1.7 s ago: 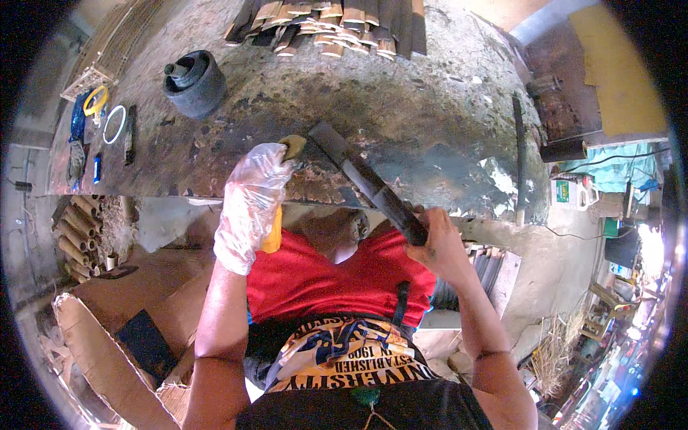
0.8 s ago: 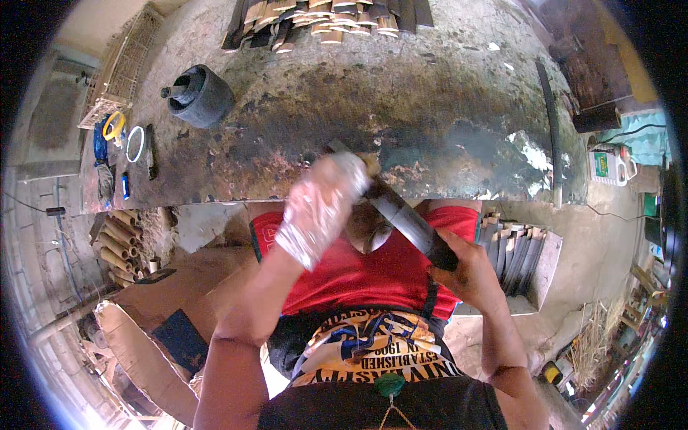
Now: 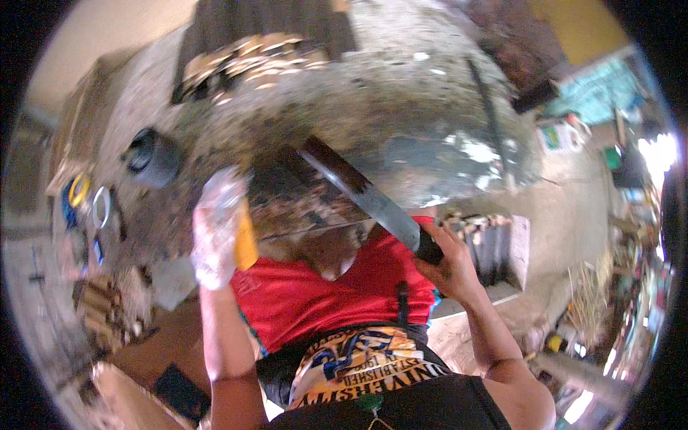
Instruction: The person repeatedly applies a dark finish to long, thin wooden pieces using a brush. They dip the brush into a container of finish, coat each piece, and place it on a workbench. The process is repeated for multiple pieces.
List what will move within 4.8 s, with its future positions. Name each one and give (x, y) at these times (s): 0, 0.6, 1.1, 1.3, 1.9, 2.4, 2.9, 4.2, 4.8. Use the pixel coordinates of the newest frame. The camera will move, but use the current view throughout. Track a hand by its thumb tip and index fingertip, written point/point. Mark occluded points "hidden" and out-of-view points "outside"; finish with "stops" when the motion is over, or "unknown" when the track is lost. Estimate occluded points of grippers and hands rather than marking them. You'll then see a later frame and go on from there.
yellow stained applicator pad: (244, 220) (247, 229) (250, 226) (252, 225) (240, 234) (259, 190) (249, 177) (221, 255) (234, 255)
dark bamboo strip: (371, 199) (470, 79) (482, 119) stops
dark bamboo strip with pale middle band: (343, 19) (343, 19) (342, 8) (346, 10) (335, 214) (335, 237) (331, 234) (299, 204) (299, 236)
left hand: (228, 202)/(230, 177) (234, 201)/(226, 187) (240, 206)/(231, 194) (241, 202)/(232, 191) (233, 213)/(226, 193) (257, 206)/(258, 197) (251, 194)/(253, 183) (206, 230)/(206, 218) (211, 232)/(224, 218)
right hand: (422, 259)/(427, 223) (441, 93)/(451, 85) (347, 50)/(361, 47) (360, 57)/(371, 57) (428, 257)/(422, 250) (423, 270)/(417, 269) (423, 275)/(421, 270) (296, 148)/(320, 127) (359, 248)/(361, 236)

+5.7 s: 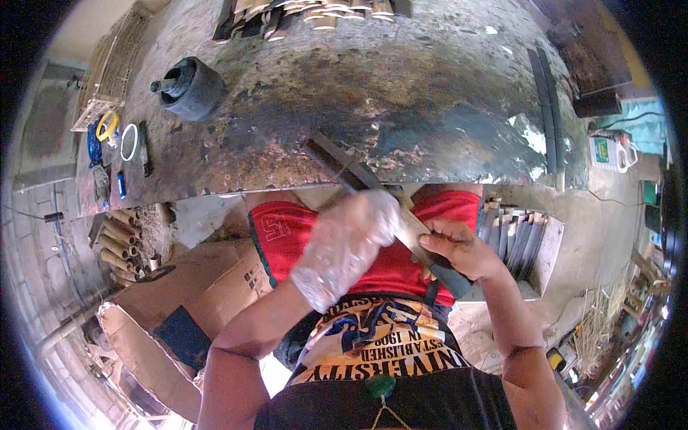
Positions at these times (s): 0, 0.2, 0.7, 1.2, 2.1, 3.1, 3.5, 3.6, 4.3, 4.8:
yellow stained applicator pad: (396, 197) (330, 139) (328, 132) (344, 145) (278, 176) (254, 190) (231, 200) (224, 204) (212, 198) (205, 195)
dark bamboo strip with pale middle band: (392, 213) (391, 216) (390, 209) (396, 216) (422, 186) (542, 104) stops
small paintbrush: (162, 85) (162, 85) (162, 85) (162, 85) (162, 85) (162, 85) (165, 87) (167, 89) (182, 67) (191, 54)
left hand: (373, 207)/(381, 192) (323, 158)/(326, 149) (320, 157)/(325, 141) (330, 170)/(335, 158) (269, 160)/(264, 128) (235, 164)/(240, 156) (207, 179)/(215, 168) (200, 181)/(207, 169) (186, 179)/(198, 167) (178, 176)/(190, 166)
right hand: (422, 239)/(415, 242) (422, 240)/(415, 242) (427, 243)/(425, 234) (426, 244)/(425, 237) (452, 229)/(446, 223) (379, 43)/(381, 26) (178, 91)/(171, 71) (187, 91)/(176, 77) (197, 61)/(201, 50) (206, 32)/(215, 30)

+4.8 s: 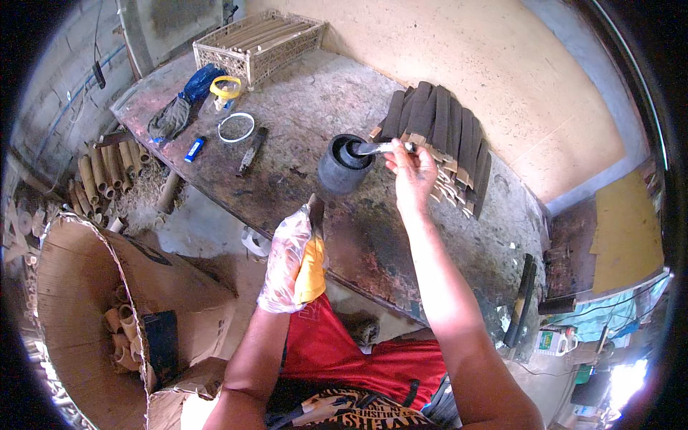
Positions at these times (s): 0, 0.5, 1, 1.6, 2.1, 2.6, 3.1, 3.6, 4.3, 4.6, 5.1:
yellow stained applicator pad: (313, 253) (342, 242) (360, 255) (323, 255) (307, 247) (346, 261) (366, 291) (429, 353) (445, 342) (400, 255) (441, 351)
small paintbrush: (382, 148) (410, 192) (414, 225) (370, 143) (353, 148) stops
dark bamboo strip with pale tip: hidden hidden hidden hidden (467, 140) (465, 145) (436, 292) (402, 311) stops
left hand: (304, 219)/(315, 220) (336, 215)/(346, 221) (362, 226)/(372, 227) (322, 225)/(333, 219) (301, 218)/(316, 220) (348, 228)/(353, 239) (373, 271)/(378, 264) (410, 360)/(418, 350) (425, 347)/(434, 341) (386, 266)/(392, 260) (424, 355)/(426, 348)
right hand: (396, 143)/(399, 146) (446, 194)/(440, 201) (439, 220)/(435, 221) (367, 149)/(376, 132) (456, 161)/(472, 163) (456, 174)/(454, 178) (462, 358)/(453, 351) (430, 372)/(419, 369) (419, 379)/(419, 370) stops

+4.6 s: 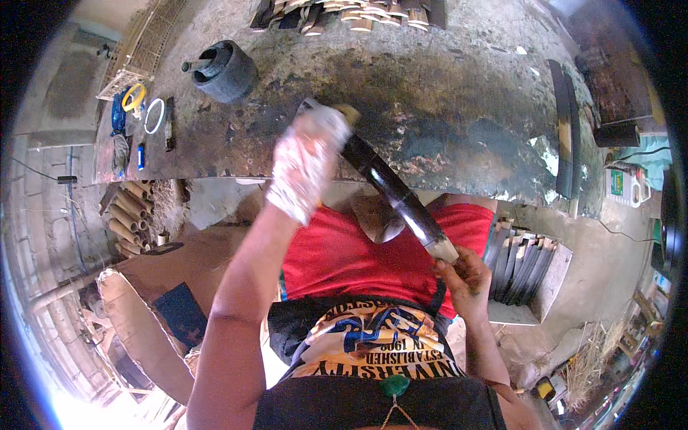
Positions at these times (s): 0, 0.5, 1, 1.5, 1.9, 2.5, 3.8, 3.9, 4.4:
yellow stained applicator pad: (346, 116) (449, 226) (356, 120) (296, 142) (290, 163) (293, 165) (332, 221) (398, 206) (297, 144)
dark bamboo strip with pale tip: (381, 177) (379, 178) (385, 182) (379, 177) (503, 139) (541, 105) (543, 129) stops
left hand: (334, 137)/(340, 127) (425, 237)/(427, 224) (348, 147)/(355, 137) (294, 117)/(301, 106) (290, 134)/(286, 105) (280, 133)/(290, 127) (332, 196)/(343, 183) (392, 238)/(401, 225) (298, 112)/(303, 104)
right hand: (440, 265)/(444, 249) (440, 266)/(445, 253) (450, 260)/(445, 253) (456, 248)/(445, 245) (527, 244)/(520, 233) (515, 126)/(513, 128) (450, 245)/(438, 237) (446, 249)/(432, 243) (444, 240)/(434, 245)

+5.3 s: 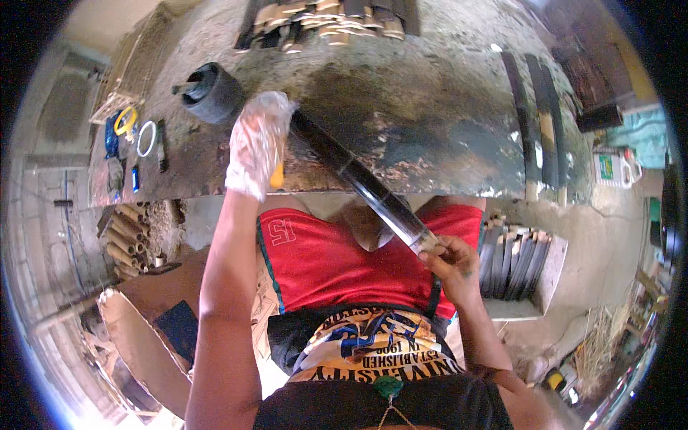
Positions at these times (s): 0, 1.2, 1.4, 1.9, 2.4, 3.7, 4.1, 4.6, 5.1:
yellow stained applicator pad: (281, 156) (349, 156) (278, 153) (279, 170) (275, 179) (305, 208) (393, 207) (372, 171) (348, 135)
dark bamboo strip with pale tip: (361, 178) (361, 180) (359, 176) (488, 128) (557, 131) stops
left hand: (289, 113)/(293, 100) (335, 176)/(340, 162) (271, 123)/(275, 113) (273, 152)/(275, 129) (266, 147)/(270, 138) (302, 181)/(310, 163) (383, 230)/(388, 219) (391, 237)/(403, 223) (344, 162)/(348, 152)
right hand: (422, 254)/(428, 247) (442, 236)/(434, 239) (440, 235)/(433, 236) (521, 227)/(516, 216) (573, 191)/(572, 191) (440, 252)/(431, 244) (434, 250)/(420, 250) (437, 249)/(423, 249) (431, 257)/(428, 244)

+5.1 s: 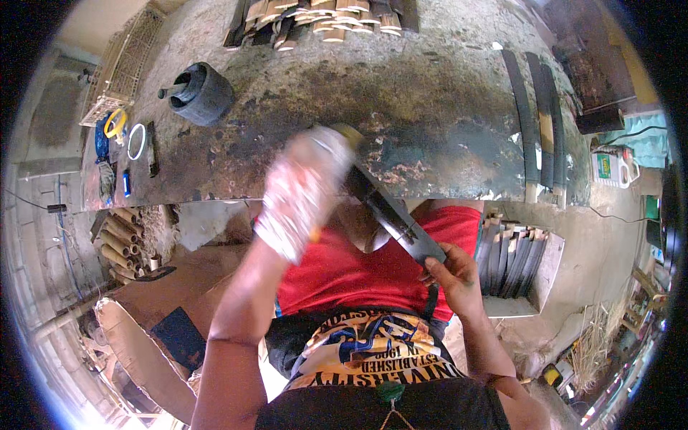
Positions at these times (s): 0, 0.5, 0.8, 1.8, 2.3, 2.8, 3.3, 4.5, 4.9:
yellow stained applicator pad: (344, 138) (285, 168) (412, 215) (279, 159) (259, 192) (251, 207) (281, 214) (324, 125) (325, 124)
dark bamboo strip: (385, 206) (373, 192) (376, 195) (378, 184) (441, 91) (372, 126) (378, 187) (387, 207) (387, 205)
left hand: (340, 166)/(344, 155) (286, 121)/(292, 115) (384, 229)/(394, 215) (280, 118)/(287, 106) (249, 160)/(245, 143) (239, 175)/(235, 158) (283, 193)/(279, 171) (324, 136)/(322, 132) (323, 139)/(326, 130)
right hand: (429, 261)/(426, 247) (426, 264)/(428, 249) (429, 265)/(428, 249) (447, 246)/(438, 242) outside (401, 188)/(421, 141) (409, 255)/(421, 227) (429, 251)/(425, 257) (428, 260)/(428, 254)

